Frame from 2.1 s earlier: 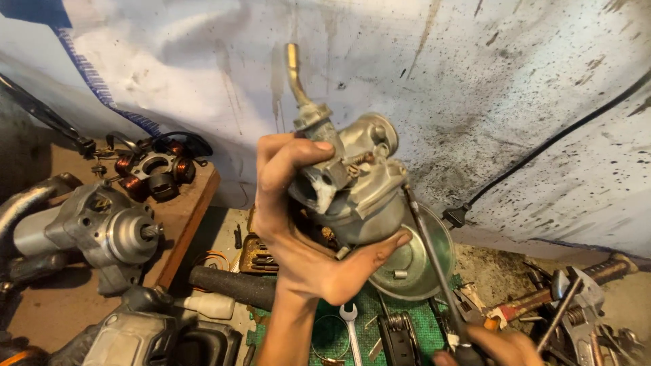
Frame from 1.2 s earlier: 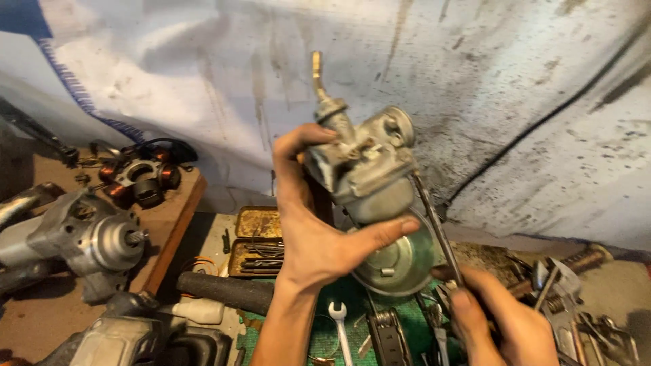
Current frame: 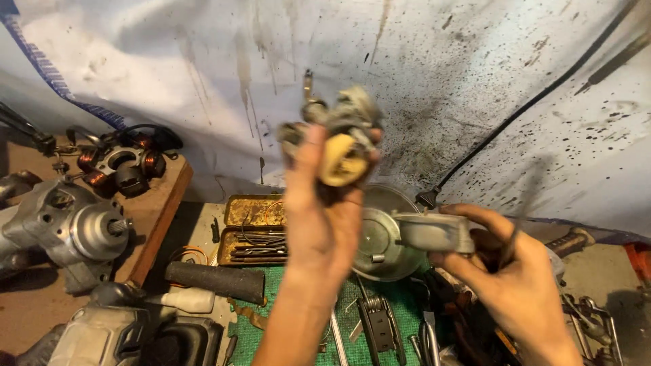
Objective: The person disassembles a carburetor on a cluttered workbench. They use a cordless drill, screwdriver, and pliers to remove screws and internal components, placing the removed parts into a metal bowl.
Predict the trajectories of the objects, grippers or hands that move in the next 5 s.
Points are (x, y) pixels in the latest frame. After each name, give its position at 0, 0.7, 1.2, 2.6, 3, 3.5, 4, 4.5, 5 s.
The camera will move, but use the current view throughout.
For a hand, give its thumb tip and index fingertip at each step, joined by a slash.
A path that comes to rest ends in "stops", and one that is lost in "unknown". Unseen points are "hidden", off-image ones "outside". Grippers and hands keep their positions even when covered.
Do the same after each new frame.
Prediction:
grey metal carburetor body: (334, 127) (278, 127) (298, 123) (390, 150) (385, 148) (390, 152) (383, 144) (387, 148) (383, 154)
grey metal float bowl cover: (432, 233) (352, 226) (397, 220) stops
long black-handled screwdriver: (506, 256) (401, 240) (446, 297) (458, 315) stops
yellow horseshoe-shaped float: (343, 160) (284, 157) (301, 154) (388, 167) (386, 167) (401, 169) (399, 158) (403, 162) (405, 181)
left hand: (315, 134)/(334, 114) (253, 124)/(276, 118) (271, 121)/(292, 115) (362, 140)/(364, 144) (358, 141)/(363, 145) (372, 145)/(371, 147) (372, 145)/(357, 139) (378, 148)/(359, 139) (391, 157)/(367, 142)
right hand: (442, 257)/(450, 210) (399, 252)/(389, 230) (442, 287)/(429, 276) (412, 188)/(418, 175) (410, 181)/(408, 176) (418, 191)/(420, 188) (398, 248)/(402, 223) (417, 186)/(430, 145) (420, 186)/(421, 158)

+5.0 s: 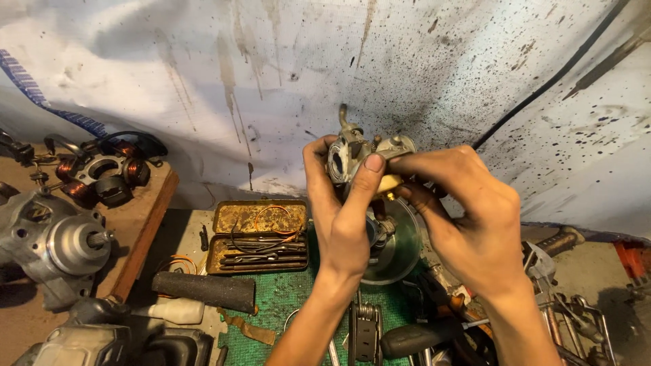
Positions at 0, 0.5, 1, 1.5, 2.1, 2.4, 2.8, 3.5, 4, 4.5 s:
grey metal carburetor body: (366, 156) (368, 162) (350, 154) (354, 150) (372, 156) (371, 155) (374, 155) (379, 150) (397, 157) (348, 169)
yellow horseshoe-shaped float: (389, 184) (402, 193) (381, 244) (380, 256) stops
left hand: (373, 160)/(349, 143) (358, 145)/(349, 142) (325, 146)/(324, 133) (351, 153)/(331, 138) (378, 189)/(331, 150) (375, 182)/(334, 147) (365, 174)/(334, 146) (357, 162)/(348, 142) (400, 177)/(359, 150) (304, 147)/(337, 141)
right hand: (405, 189)/(405, 160) (434, 191)/(429, 167) (397, 238)/(395, 220) (386, 242)/(386, 229) (408, 206)/(417, 201) (403, 207)/(419, 201) (406, 211)/(428, 199) (387, 218)/(385, 212) (416, 215)/(408, 227) (495, 338)/(512, 327)

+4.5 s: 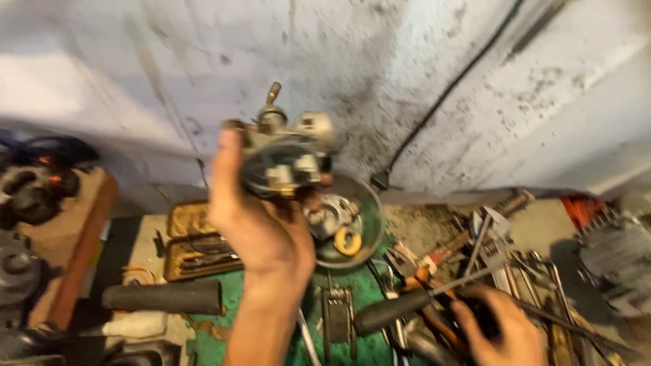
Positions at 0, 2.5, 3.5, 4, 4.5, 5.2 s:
grey metal carburetor body: (285, 155) (325, 141) (294, 123) (363, 136) (330, 130) (327, 146)
black folding multi-tool: (338, 317) (338, 317) (326, 326) (357, 318) (392, 311) (421, 304)
left hand: (226, 135)/(271, 125) (306, 129)/(271, 100) (308, 149)/(256, 89) (391, 189)/(322, 81) (355, 185)/(263, 72) (352, 214)/(274, 88)
right hand: (462, 303)/(477, 290) outside/(371, 347) (320, 339)/(330, 292) (353, 315)/(363, 288) (372, 288)/(363, 226) (407, 231)/(391, 274)

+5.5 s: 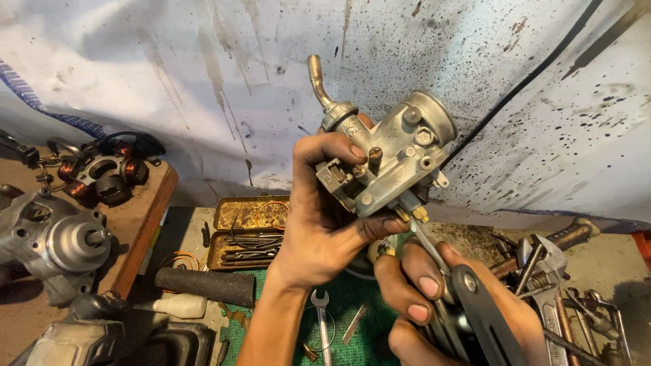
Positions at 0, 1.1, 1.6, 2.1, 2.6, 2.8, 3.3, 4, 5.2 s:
grey metal carburetor body: (392, 158) (394, 161) (405, 167) (398, 166) (395, 163) (388, 160) (381, 163) (402, 168) (381, 162)
black folding multi-tool: (476, 317) (452, 313) (491, 253) (477, 265) (448, 324) (450, 313) (447, 318) (459, 274) (447, 313)
left hand: (400, 232)/(348, 161) (402, 214)/(372, 144) (413, 217)/(391, 151) (408, 211)/(380, 141) (405, 224)/(366, 149) (402, 220)/(358, 143) (397, 226)/(354, 163) (411, 227)/(384, 157) (394, 225)/(352, 160)
right hand: (435, 270)/(435, 296) (452, 240)/(434, 255) (436, 260)/(449, 228) (434, 266)/(457, 228) (439, 249)/(421, 277) (438, 235)/(424, 271) (435, 242)/(418, 271) (430, 255)/(445, 239) (430, 232)/(414, 267)

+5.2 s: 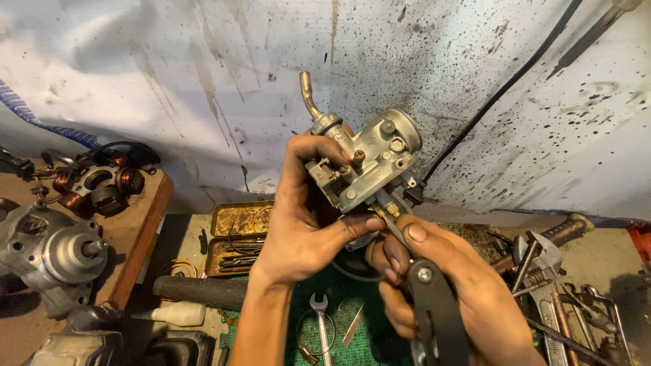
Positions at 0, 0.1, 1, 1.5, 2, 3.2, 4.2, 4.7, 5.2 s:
grey metal carburetor body: (366, 163) (366, 163) (362, 159) (366, 163) (375, 167) (366, 163) (371, 161) (387, 166) (370, 158)
black folding multi-tool: (435, 310) (415, 304) (438, 309) (443, 307) (419, 269) (454, 310) (427, 310) (443, 261) (444, 315)
left hand: (381, 225)/(337, 162) (380, 224)/(340, 160) (382, 224)/(340, 155) (382, 229)/(337, 164) (387, 229)/(347, 164) (385, 230)/(339, 164) (382, 224)/(346, 157) (396, 215)/(370, 150) (389, 220)/(346, 152)
right hand: (417, 230)/(401, 266) (407, 236)/(398, 255) (418, 231)/(404, 260) (418, 230)/(407, 264) (401, 242)/(408, 238) (419, 239)/(419, 276) (416, 230)/(398, 254) (427, 244)/(436, 225) (420, 229)/(409, 260)

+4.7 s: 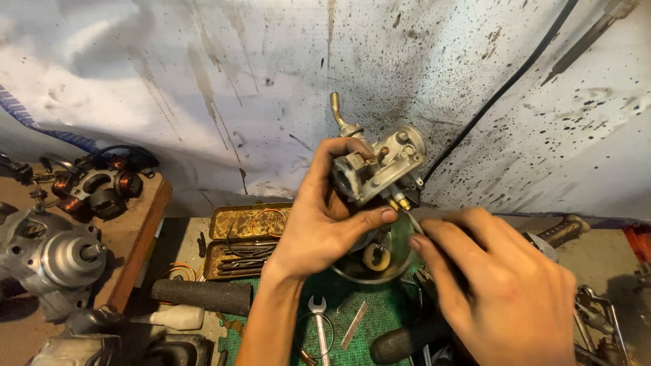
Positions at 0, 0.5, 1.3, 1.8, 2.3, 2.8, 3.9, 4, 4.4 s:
grey metal carburetor body: (381, 166) (364, 158) (366, 165) (363, 161) (363, 161) (356, 164) (386, 154) stops
black folding multi-tool: (437, 259) (437, 313) (406, 287) (449, 274) (438, 315) (435, 313) (417, 266) (417, 264) (413, 276)
left hand: (391, 215)/(365, 150) (383, 219)/(341, 152) (380, 225)/(340, 163) (381, 223)/(341, 154) (382, 227)/(336, 160) (373, 233)/(328, 171) (386, 221)/(364, 161) (387, 220)/(367, 162) (389, 216)/(364, 152)
right hand: (421, 243)/(430, 224) (414, 228)/(403, 259) (396, 238)/(397, 243) (413, 250)/(422, 244) (415, 231)/(404, 267) (409, 229)/(402, 265) (427, 204)/(416, 194) (428, 201)/(416, 191) (416, 208)/(406, 195)

